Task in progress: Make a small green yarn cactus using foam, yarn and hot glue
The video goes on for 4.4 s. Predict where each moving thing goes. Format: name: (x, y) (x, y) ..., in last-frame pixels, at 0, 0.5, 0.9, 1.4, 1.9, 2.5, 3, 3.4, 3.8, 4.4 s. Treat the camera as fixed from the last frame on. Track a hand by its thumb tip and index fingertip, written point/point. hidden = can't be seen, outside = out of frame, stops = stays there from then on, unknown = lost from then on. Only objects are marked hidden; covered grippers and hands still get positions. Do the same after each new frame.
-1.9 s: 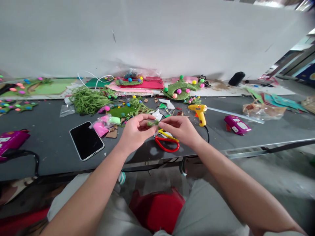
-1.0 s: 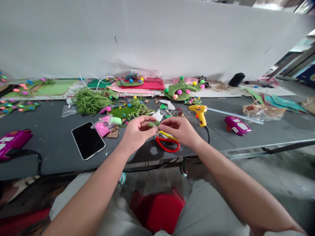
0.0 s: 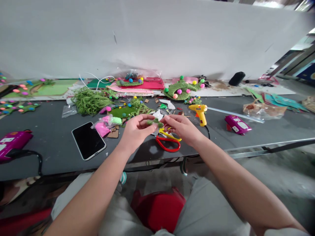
small yarn-wrapped foam cactus: (156, 123) (154, 122) (153, 123) (152, 121) (150, 121) (151, 120) (153, 121) stops
right hand: (164, 116)/(161, 124) (158, 127)/(162, 126) (160, 124)/(159, 127) (163, 121)/(163, 124) (174, 111)/(178, 119) (174, 116)/(170, 111) (181, 102)/(180, 111) (161, 117)/(162, 128) (157, 123)/(162, 130) (156, 122)/(160, 129)

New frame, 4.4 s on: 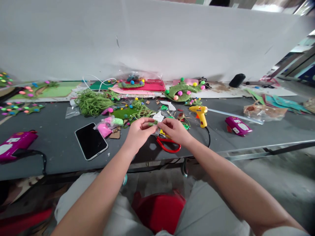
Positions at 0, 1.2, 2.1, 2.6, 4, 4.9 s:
small yarn-wrapped foam cactus: (154, 123) (160, 123) (159, 124) (159, 124) (134, 105) (136, 104)
red and yellow scissors: (165, 140) hidden hidden hidden (163, 135) (163, 128)
left hand: (159, 127)/(155, 122) (160, 125)/(159, 128) (161, 127)/(159, 130) (160, 126)/(160, 130) (137, 111)/(134, 109) (139, 112)/(135, 110)
right hand: (157, 123)/(161, 130) (163, 118)/(167, 127) (162, 123)/(166, 131) (162, 124)/(165, 130) (173, 140)/(171, 136) (161, 136)/(175, 135)

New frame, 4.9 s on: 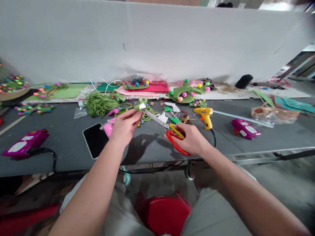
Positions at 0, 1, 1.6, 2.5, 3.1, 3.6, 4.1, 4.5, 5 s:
small yarn-wrapped foam cactus: (141, 106) (142, 106) (143, 106) (142, 105) (143, 105) (143, 106) (144, 105) (135, 103) (129, 100)
red and yellow scissors: (169, 130) (169, 129) (170, 129) (169, 128) (169, 128) (170, 129) (170, 129) (179, 123) (178, 125)
left hand: (144, 113)/(140, 111) (146, 114)/(140, 111) (147, 115)/(141, 111) (147, 113)/(142, 111) (149, 114)/(143, 111) (148, 115)/(143, 111) (146, 112)/(142, 109) (137, 107)/(136, 109) (129, 104)/(130, 107)
right hand: (166, 138)/(179, 137) (166, 137)/(181, 138) (168, 136)/(181, 138) (169, 135)/(180, 135) (171, 136)/(179, 136) (172, 136)/(183, 137) (170, 136)/(185, 137) (176, 129)/(187, 130) (175, 130)/(181, 131)

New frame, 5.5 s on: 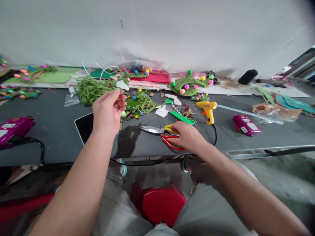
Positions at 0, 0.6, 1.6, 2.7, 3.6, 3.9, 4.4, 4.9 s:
small yarn-wrapped foam cactus: (121, 83) (159, 131) (135, 130) hidden (146, 130) stops
green yarn strand: hidden hidden hidden (156, 110) (161, 106) (200, 105) (166, 104) (163, 109)
left hand: (121, 90)/(123, 93) (158, 132)/(153, 134) (132, 131)/(130, 135) (159, 113)/(161, 108) (133, 108)/(136, 107) (135, 109)/(137, 107) (133, 108)/(135, 107) (147, 110)/(148, 103)
right hand: (168, 137)/(172, 134) (169, 107)/(165, 105) (156, 109)/(155, 109) (159, 110)/(159, 112) (189, 109)/(186, 114) (208, 92)/(201, 109) (201, 101)/(197, 106) (178, 114)/(179, 115)

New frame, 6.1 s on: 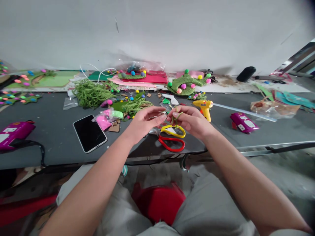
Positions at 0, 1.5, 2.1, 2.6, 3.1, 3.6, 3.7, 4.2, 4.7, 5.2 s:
green yarn strand: (172, 117) (157, 112) (149, 124) (156, 128) (158, 122) (194, 134) (189, 134) (171, 141) (159, 139) (159, 138)
green yarn strand: hidden (153, 145) (153, 145) (153, 145) (153, 145) (157, 149) (159, 151) (158, 147) stops
left hand: (166, 117)/(167, 111) (148, 107)/(147, 114) (143, 104)/(142, 109) (156, 121)/(156, 125) (148, 116)/(148, 118) (165, 141)/(160, 143) (166, 144)/(163, 146) (147, 131)/(146, 124) (145, 136)/(145, 127) (151, 133)/(149, 129)
right hand: (173, 115)/(173, 117) (184, 126)/(182, 123) (170, 114)/(174, 125) (150, 143)/(149, 134) (170, 133)/(171, 139) (190, 130)/(184, 118) (184, 131)/(179, 116) (175, 117)/(175, 123) (161, 132)/(163, 133) (166, 136)/(160, 132)

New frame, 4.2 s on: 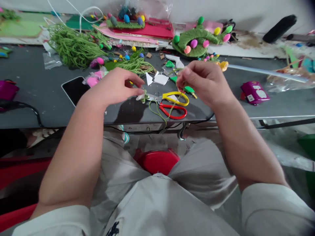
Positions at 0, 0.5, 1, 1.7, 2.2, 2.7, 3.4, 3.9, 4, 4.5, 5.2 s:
small yarn-wrapped foam cactus: (142, 97) (142, 95) (146, 92) (159, 90) (158, 88) (158, 87) (158, 87) (155, 80) (155, 79) (155, 76) (156, 74)
green yarn strand: (174, 104) (160, 104) (160, 104) (164, 101) (162, 101) (162, 100) (162, 99) (160, 96) (160, 95) (159, 91) (158, 91)
left hand: (147, 95)/(145, 88) (144, 102)/(144, 93) (150, 98)/(149, 94) (160, 97)/(161, 90) (160, 94)/(159, 87) (161, 93)/(160, 88) (164, 91)/(159, 86) (162, 82)/(155, 79) (161, 80)/(154, 77) (159, 78)/(154, 72) (160, 76)/(151, 72)
right hand: (182, 71)/(181, 82) (162, 96)/(164, 97) (168, 102)/(160, 98) (161, 91)/(165, 93) (164, 89)/(166, 93) (162, 89)/(166, 93) (160, 87)/(165, 92) (161, 89)/(161, 92) (163, 89)/(161, 90) (162, 86)/(162, 87) (165, 73)/(164, 84)

